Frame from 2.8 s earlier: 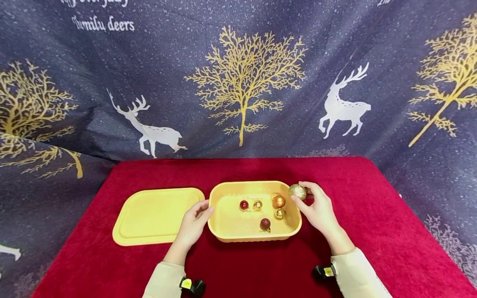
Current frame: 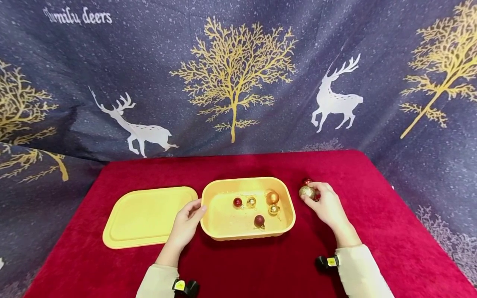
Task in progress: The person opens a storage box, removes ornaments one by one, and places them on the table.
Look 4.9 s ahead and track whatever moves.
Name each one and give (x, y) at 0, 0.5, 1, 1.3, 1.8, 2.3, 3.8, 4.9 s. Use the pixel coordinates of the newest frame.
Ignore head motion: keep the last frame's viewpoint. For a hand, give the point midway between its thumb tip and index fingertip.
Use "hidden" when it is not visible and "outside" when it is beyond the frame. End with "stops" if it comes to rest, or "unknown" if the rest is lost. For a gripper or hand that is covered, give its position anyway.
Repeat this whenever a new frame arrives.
right hand: (306, 192) (305, 195) (306, 194) (306, 193) (302, 191) (299, 192) (281, 197) (268, 202)

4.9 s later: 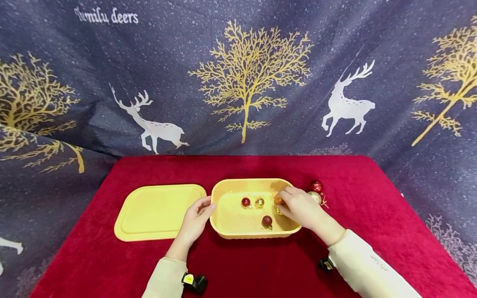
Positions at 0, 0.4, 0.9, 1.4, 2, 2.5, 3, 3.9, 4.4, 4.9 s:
satin orange-gold ball ornament: (279, 199) (279, 199) (278, 199) (277, 200) (276, 200) (276, 198) (277, 196) (277, 195) (284, 192) (291, 190)
right hand: (278, 203) (280, 202) (279, 203) (277, 204) (273, 201) (274, 199) (274, 197) (275, 196) (282, 192) (290, 188)

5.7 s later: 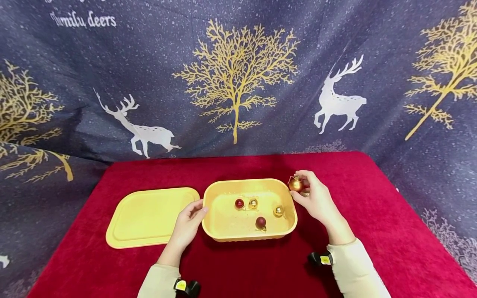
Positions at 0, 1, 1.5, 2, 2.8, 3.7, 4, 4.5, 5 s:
satin orange-gold ball ornament: (296, 185) (304, 184) (308, 183) (322, 181) (325, 187) (321, 193) (319, 194) stops
right hand: (294, 183) (300, 182) (304, 179) (317, 180) (321, 186) (319, 195) (319, 196) (320, 194) (319, 190)

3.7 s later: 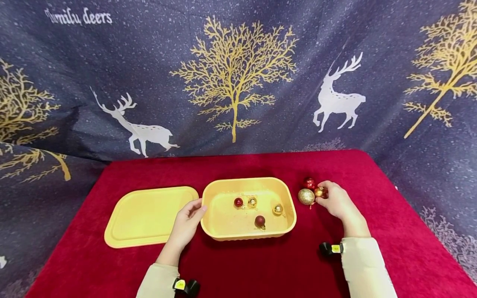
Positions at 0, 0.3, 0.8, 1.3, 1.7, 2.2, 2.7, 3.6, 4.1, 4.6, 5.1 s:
right hand: (318, 193) (318, 194) (319, 193) (318, 189) (317, 185) (312, 182) (298, 185) (270, 198) (256, 210) (254, 215) (254, 219)

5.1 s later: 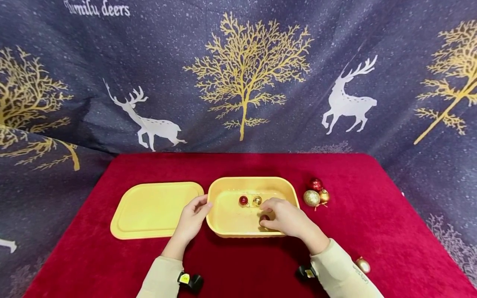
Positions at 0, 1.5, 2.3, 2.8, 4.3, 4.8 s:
matte burgundy ball ornament: (265, 220) (265, 216) (266, 211) (267, 210) (290, 191) (297, 189)
right hand: (260, 218) (261, 219) (261, 213) (262, 212) (288, 191) (295, 189)

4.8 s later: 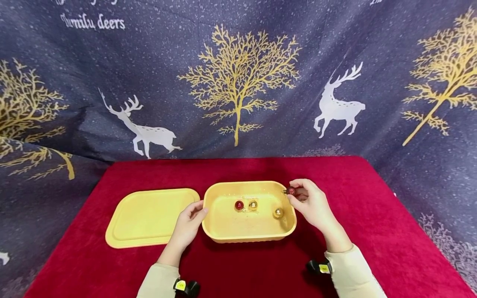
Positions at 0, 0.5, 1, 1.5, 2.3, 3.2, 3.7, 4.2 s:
matte burgundy ball ornament: (291, 191) (296, 190) (303, 187) stops
right hand: (289, 192) (294, 190) (299, 187) (303, 185) (309, 187) stops

